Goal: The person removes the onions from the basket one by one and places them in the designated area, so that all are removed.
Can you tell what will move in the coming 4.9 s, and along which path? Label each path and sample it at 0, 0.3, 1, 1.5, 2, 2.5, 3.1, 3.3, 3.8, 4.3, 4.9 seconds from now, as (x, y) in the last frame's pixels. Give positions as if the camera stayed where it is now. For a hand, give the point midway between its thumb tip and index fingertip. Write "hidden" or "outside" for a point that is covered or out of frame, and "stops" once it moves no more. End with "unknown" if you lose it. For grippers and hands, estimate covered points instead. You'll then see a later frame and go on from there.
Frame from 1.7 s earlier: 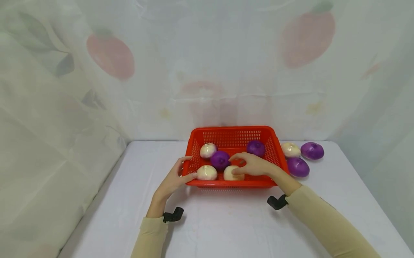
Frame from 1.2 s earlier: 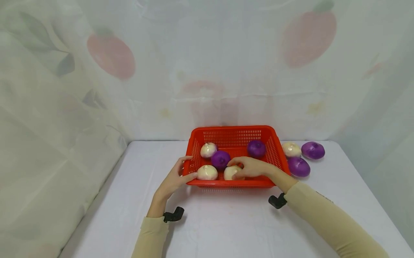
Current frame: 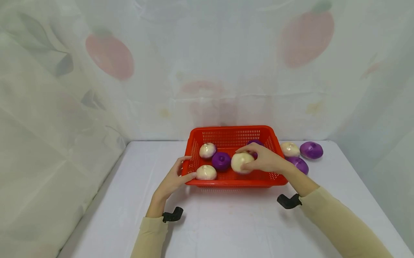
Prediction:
white onion: (242, 163) (249, 161) (274, 155) (296, 153) (315, 153) (321, 160) (320, 168) stops
right hand: (234, 161) (242, 158) (269, 152) (294, 149) (312, 148) (319, 155) (320, 162) (321, 163) (324, 161) (320, 153) (297, 156)

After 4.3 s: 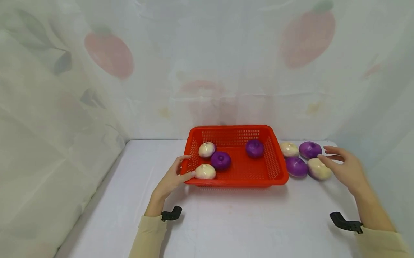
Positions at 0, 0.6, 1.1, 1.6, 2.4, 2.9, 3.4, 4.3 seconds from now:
left hand: (188, 165) (188, 165) (188, 165) (188, 165) (188, 165) (185, 163) (192, 161) (205, 168)
right hand: (319, 153) (297, 155) (278, 161) (273, 166) stops

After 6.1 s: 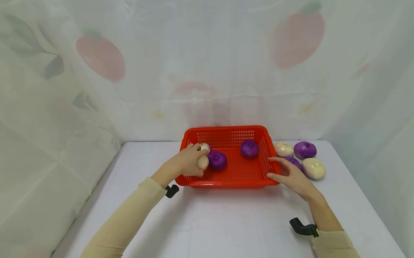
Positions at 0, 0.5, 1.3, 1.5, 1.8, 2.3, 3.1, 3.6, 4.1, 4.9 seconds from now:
white onion: (199, 162) (193, 155) (175, 142) (174, 142) (170, 143) (172, 149) (173, 153) (172, 154) (172, 154) hidden
left hand: (201, 165) (194, 157) (175, 143) (173, 143) (171, 143) (172, 147) (175, 153) (169, 147) (169, 137) (195, 141)

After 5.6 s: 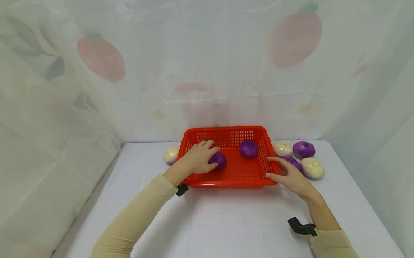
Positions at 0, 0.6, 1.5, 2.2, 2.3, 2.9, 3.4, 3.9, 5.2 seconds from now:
purple onion: (217, 161) (217, 161) (217, 161) (218, 162) (218, 162) (214, 161) (208, 158) (195, 151) (158, 147)
left hand: (215, 157) (219, 162) (218, 163) (220, 166) (219, 166) (215, 165) (209, 161) (195, 153) (158, 147)

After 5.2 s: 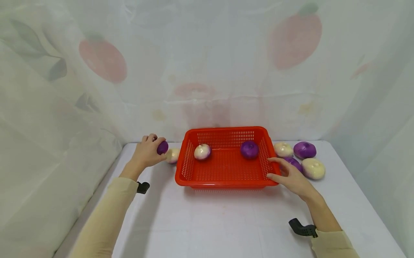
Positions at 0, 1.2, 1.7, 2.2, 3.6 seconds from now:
purple onion: (159, 147) (156, 157) stops
left hand: (159, 147) (156, 157) (154, 153) (160, 145) (200, 137)

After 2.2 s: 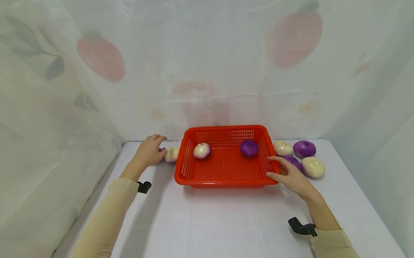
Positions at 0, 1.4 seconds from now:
left hand: (160, 144) (199, 136)

